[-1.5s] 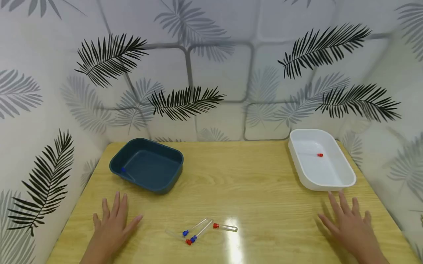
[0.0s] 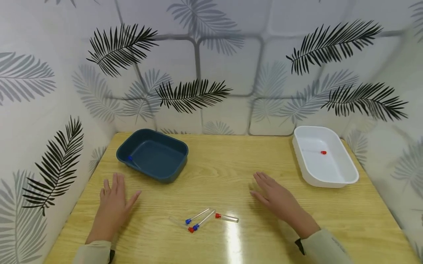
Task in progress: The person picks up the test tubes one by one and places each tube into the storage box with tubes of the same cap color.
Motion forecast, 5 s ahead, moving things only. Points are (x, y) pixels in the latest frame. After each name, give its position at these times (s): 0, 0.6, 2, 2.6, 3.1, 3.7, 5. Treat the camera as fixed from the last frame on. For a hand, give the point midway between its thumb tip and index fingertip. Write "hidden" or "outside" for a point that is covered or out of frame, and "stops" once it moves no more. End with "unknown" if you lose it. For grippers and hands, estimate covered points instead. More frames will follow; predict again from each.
dark blue storage box: (153, 155) (153, 155) (155, 153) (160, 152) (168, 151) (178, 155) (192, 163)
left hand: (137, 178) (137, 170) (144, 161) (155, 164) (162, 165) (169, 169) unknown
right hand: (251, 180) (218, 168) (188, 162) (190, 163) (192, 168) (199, 178) (207, 195)

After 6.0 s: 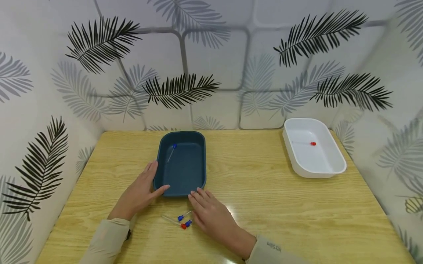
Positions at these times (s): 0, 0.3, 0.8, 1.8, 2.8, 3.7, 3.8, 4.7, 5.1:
white storage box: (314, 147) (314, 147) (314, 147) (314, 147) (311, 148) (294, 155) (293, 155) (276, 161) (267, 162)
right hand: (194, 199) (193, 202) (209, 192) (309, 149) (323, 150) (307, 159) (306, 160) (291, 165) (283, 167)

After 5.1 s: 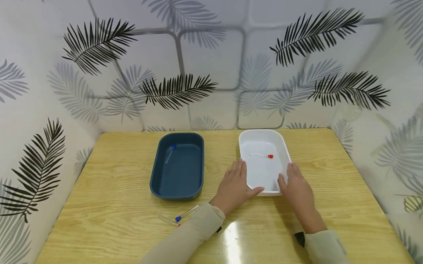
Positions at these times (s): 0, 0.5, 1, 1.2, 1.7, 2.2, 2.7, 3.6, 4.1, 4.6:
white storage box: (265, 161) (254, 162) (246, 161) (245, 162) (242, 162) stops
right hand: (281, 167) (270, 167) (262, 166) (261, 166) (257, 166) (257, 166) (264, 163) (251, 175) (239, 182) (225, 198)

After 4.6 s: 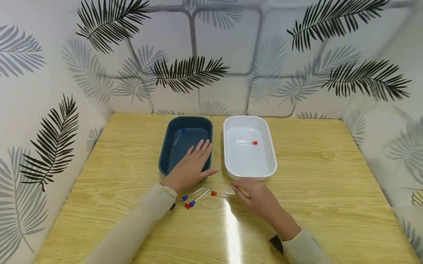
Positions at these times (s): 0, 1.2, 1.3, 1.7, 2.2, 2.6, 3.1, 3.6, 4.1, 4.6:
red-capped test tube: (223, 195) (221, 195) (221, 195) (220, 196) (222, 198) (225, 198) (232, 198) (247, 187) (260, 176) (261, 161)
right hand: (232, 183) (222, 191) (222, 191) (219, 192) (221, 193) (224, 194) (231, 192) (245, 183) (256, 173) (258, 159)

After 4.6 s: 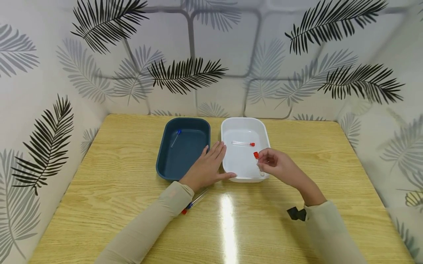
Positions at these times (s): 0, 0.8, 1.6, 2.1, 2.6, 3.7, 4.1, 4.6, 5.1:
red-capped test tube: (260, 164) (253, 146) (245, 148) (239, 151) (239, 152) (237, 156) stops
right hand: (256, 161) (249, 147) (240, 148) (236, 152) stops

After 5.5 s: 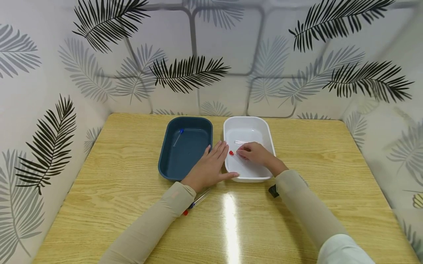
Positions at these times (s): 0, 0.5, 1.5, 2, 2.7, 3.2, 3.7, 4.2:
right hand: (237, 151) (241, 148) (261, 157) (262, 162) stops

